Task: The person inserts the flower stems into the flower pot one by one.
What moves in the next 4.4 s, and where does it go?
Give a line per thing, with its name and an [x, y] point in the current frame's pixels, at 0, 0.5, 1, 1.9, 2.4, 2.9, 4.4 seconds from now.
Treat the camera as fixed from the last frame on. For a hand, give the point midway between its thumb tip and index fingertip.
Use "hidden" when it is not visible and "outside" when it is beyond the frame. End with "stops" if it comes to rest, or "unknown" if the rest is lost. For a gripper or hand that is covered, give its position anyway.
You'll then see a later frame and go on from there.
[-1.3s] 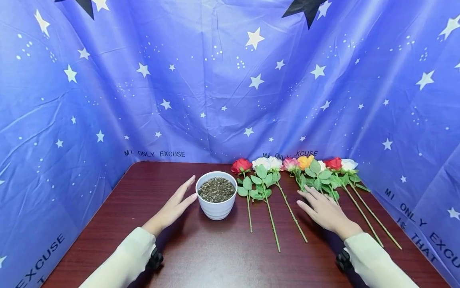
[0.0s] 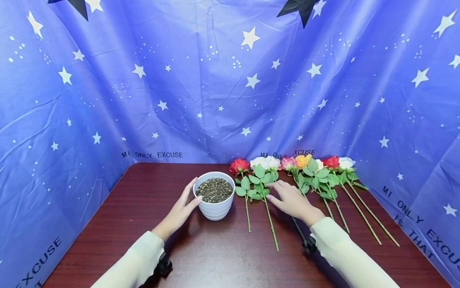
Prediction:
red rose with short stem: [244, 185] [244, 185] [244, 185] [241, 185] [241, 178] [239, 159] [217, 130]
right hand: [270, 192] [255, 195] [248, 200] [248, 205] [248, 198] [246, 181] [222, 153]

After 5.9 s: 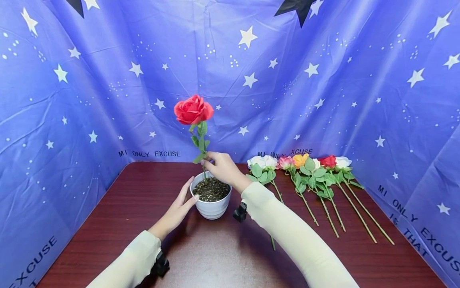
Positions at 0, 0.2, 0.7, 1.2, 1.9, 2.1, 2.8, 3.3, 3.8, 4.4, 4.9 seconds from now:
red rose with short stem: [201, 140] [203, 141] [201, 143] [201, 143] [201, 142] [201, 146] [203, 149] [203, 148] [205, 149] [200, 149] [200, 148]
right hand: [204, 163] [205, 164] [203, 166] [204, 165] [205, 166] [205, 169] [204, 172] [207, 174] stops

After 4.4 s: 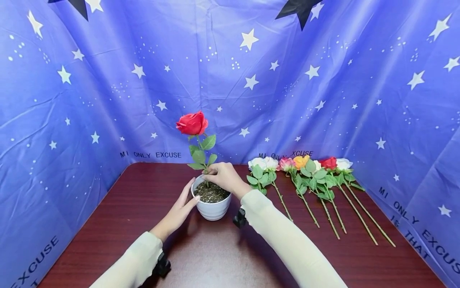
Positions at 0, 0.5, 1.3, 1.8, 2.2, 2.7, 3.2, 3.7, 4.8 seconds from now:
white rose with leafy stem: [259, 182] [259, 182] [259, 182] [259, 182] [259, 182] [259, 182] [262, 198] [260, 197] [257, 180]
right hand: [205, 177] [208, 175] [227, 175] [246, 184] [258, 195] [265, 205] [265, 209] [266, 209] [263, 195]

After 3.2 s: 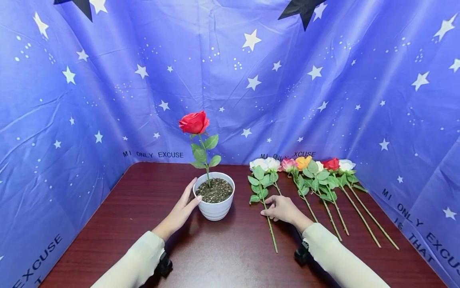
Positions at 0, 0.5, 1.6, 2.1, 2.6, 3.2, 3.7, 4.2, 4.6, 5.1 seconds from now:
white rose with leafy stem: [263, 198] [261, 197] [257, 182] [257, 164] [250, 148] [238, 127] [231, 124] [223, 130] [219, 134] [219, 138]
right hand: [267, 209] [268, 209] [265, 196] [261, 183] [252, 169] [236, 149] [229, 146] [222, 149] [220, 151] [219, 156]

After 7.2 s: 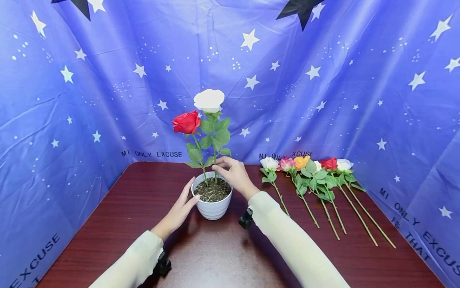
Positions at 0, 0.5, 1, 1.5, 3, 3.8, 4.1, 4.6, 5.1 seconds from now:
right hand: [216, 166] [216, 166] [216, 164] [218, 165] [256, 175] [279, 186] [280, 192] [280, 196] [280, 197]

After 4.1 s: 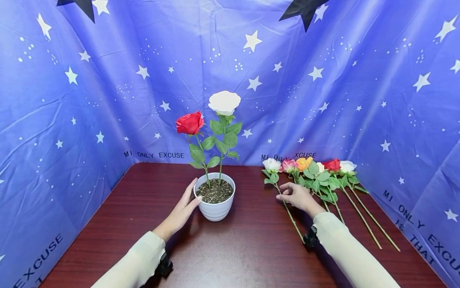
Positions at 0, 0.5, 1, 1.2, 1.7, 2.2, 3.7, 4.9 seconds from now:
white rose with sparse leaves: [283, 201] [282, 199] [281, 199] [281, 199] [282, 199] [282, 197] [281, 166] [273, 137]
right hand: [283, 193] [283, 197] [283, 199] [283, 199] [283, 199] [283, 198] [285, 171] [268, 153]

